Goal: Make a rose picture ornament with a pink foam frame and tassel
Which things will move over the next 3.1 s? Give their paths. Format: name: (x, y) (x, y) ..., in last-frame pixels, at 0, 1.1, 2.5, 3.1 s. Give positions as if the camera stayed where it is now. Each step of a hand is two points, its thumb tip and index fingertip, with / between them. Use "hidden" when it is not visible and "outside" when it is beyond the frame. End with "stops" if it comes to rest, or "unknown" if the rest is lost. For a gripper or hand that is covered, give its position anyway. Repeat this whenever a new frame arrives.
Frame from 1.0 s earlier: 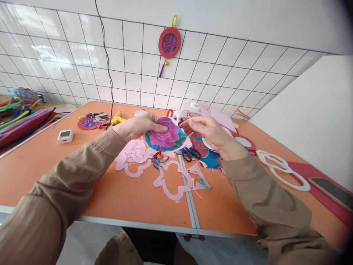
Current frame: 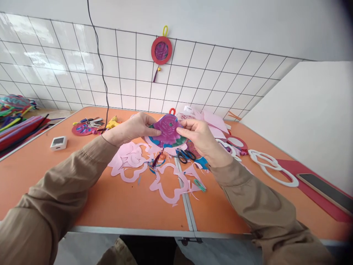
rose picture ornament with pink foam backing and tassel: (168, 131) (164, 135) (162, 137) (160, 133)
right hand: (173, 131)/(175, 131) (170, 133)/(172, 132) (166, 140)/(171, 138) (171, 132)/(175, 140)

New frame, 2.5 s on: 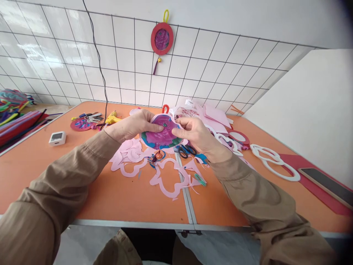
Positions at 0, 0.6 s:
left hand: (167, 131)/(165, 130) (161, 125)/(160, 126)
right hand: (166, 134)/(171, 132) (171, 126)/(175, 134)

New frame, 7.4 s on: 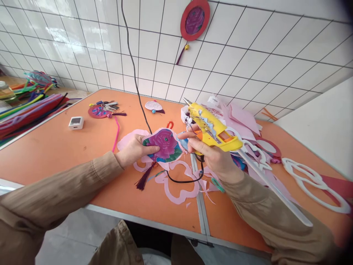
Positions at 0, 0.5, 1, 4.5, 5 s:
rose picture ornament with pink foam backing and tassel: (165, 146) (165, 150) (164, 150) (156, 139) (152, 125)
left hand: (163, 152)/(159, 150) (163, 154)/(156, 158) (162, 152)/(161, 153) (159, 140)/(155, 140) (152, 130)/(150, 129)

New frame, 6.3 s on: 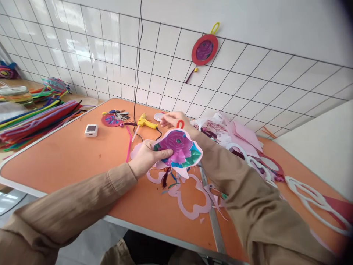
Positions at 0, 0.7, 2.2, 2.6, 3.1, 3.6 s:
rose picture ornament with pink foam backing and tassel: (178, 149) (183, 159) (183, 159) (181, 156) (180, 154) (177, 156)
left hand: (180, 154)/(171, 154) (186, 164)/(175, 164) (186, 166)/(176, 164) (187, 161)/(177, 162) (179, 151)/(166, 159) (179, 149)/(172, 153)

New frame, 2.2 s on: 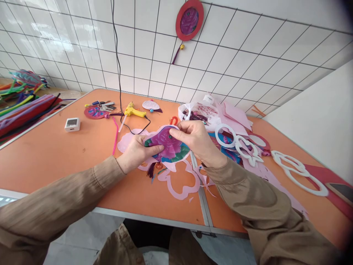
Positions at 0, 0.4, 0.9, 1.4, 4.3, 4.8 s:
left hand: (171, 150)/(162, 150) (170, 145)/(163, 148) (163, 136)/(152, 146) (163, 133)/(158, 139) (167, 153)/(161, 153) (166, 150)/(161, 148)
right hand: (166, 131)/(178, 139) (166, 135)/(181, 140) (166, 135)/(184, 140) (166, 143)/(184, 143) (172, 135)/(169, 129) (167, 137)/(174, 143)

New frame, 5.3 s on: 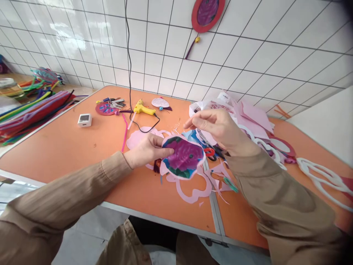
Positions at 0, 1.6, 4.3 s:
rose picture ornament with pink foam backing and tassel: (183, 156) (174, 156) (171, 151)
yellow hot glue gun: (142, 109) (209, 60) (188, 124)
left hand: (179, 156)/(172, 159) (167, 151)/(159, 155) (169, 149)/(165, 146)
right hand: (181, 120)/(183, 128) (188, 78)/(193, 74) (173, 139)/(177, 131)

